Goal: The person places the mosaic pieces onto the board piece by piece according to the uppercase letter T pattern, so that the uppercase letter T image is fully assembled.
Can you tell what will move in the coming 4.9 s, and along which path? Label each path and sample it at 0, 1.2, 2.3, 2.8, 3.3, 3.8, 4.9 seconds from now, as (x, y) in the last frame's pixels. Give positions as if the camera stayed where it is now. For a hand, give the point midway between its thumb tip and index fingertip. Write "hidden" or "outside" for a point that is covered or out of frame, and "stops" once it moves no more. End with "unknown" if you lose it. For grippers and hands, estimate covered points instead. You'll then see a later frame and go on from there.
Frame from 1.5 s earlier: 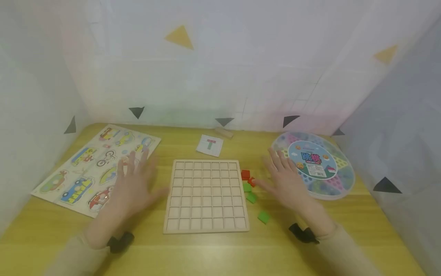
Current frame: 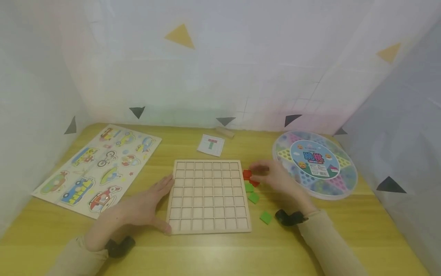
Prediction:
red square mosaic tile: (247, 174) (248, 174) (239, 164) (218, 163) (205, 162) (199, 166) (199, 173)
right hand: (253, 174) (253, 174) (246, 164) (225, 162) (211, 163) (205, 167) (205, 173)

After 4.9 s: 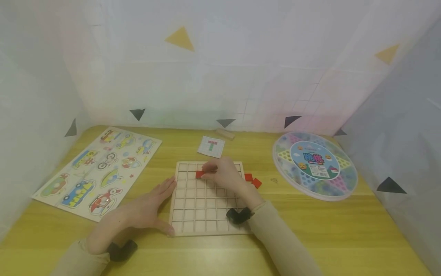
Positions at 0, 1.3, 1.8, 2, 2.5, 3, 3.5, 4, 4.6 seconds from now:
right hand: (205, 174) (206, 174) (206, 174) (206, 174) (207, 174) (216, 164) (251, 167) (258, 170) (259, 179)

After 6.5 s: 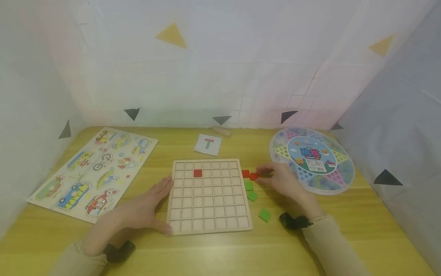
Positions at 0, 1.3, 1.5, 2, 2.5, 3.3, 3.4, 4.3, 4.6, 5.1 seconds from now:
red square mosaic tile: (254, 176) (254, 176) (255, 174) (252, 174) (238, 170) (206, 167) (204, 167) stops
right hand: (260, 175) (260, 175) (261, 174) (259, 173) (244, 170) (212, 167) (210, 167) (208, 170) stops

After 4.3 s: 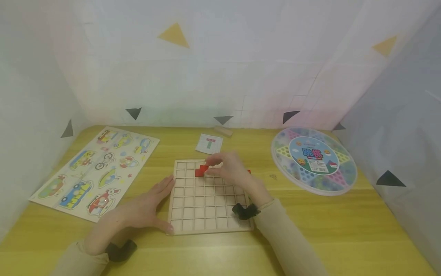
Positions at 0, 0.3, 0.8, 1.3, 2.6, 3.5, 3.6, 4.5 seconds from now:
right hand: (210, 170) (210, 171) (211, 171) (212, 171) (214, 171) (214, 171) (214, 171) (220, 160)

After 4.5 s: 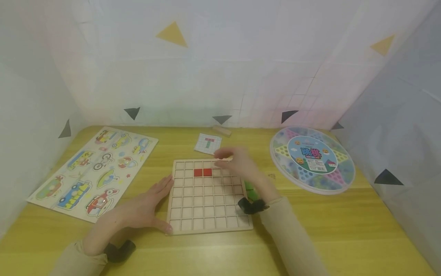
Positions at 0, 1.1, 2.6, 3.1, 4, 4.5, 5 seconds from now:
right hand: (219, 160) (256, 168) (253, 172) (253, 172) (253, 172) (253, 172) (254, 167)

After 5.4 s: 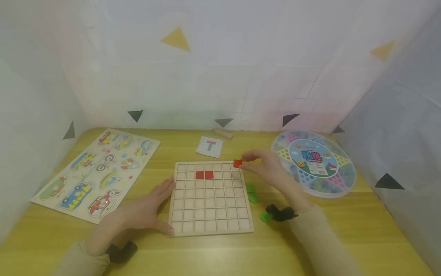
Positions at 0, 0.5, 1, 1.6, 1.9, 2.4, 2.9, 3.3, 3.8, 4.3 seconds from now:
red square mosaic tile: (238, 163) (221, 159) (216, 163) (216, 166) (217, 167) (216, 170) (218, 172) stops
right hand: (245, 162) (228, 159) (224, 162) (223, 165) (223, 167) (222, 169) (223, 171) stops

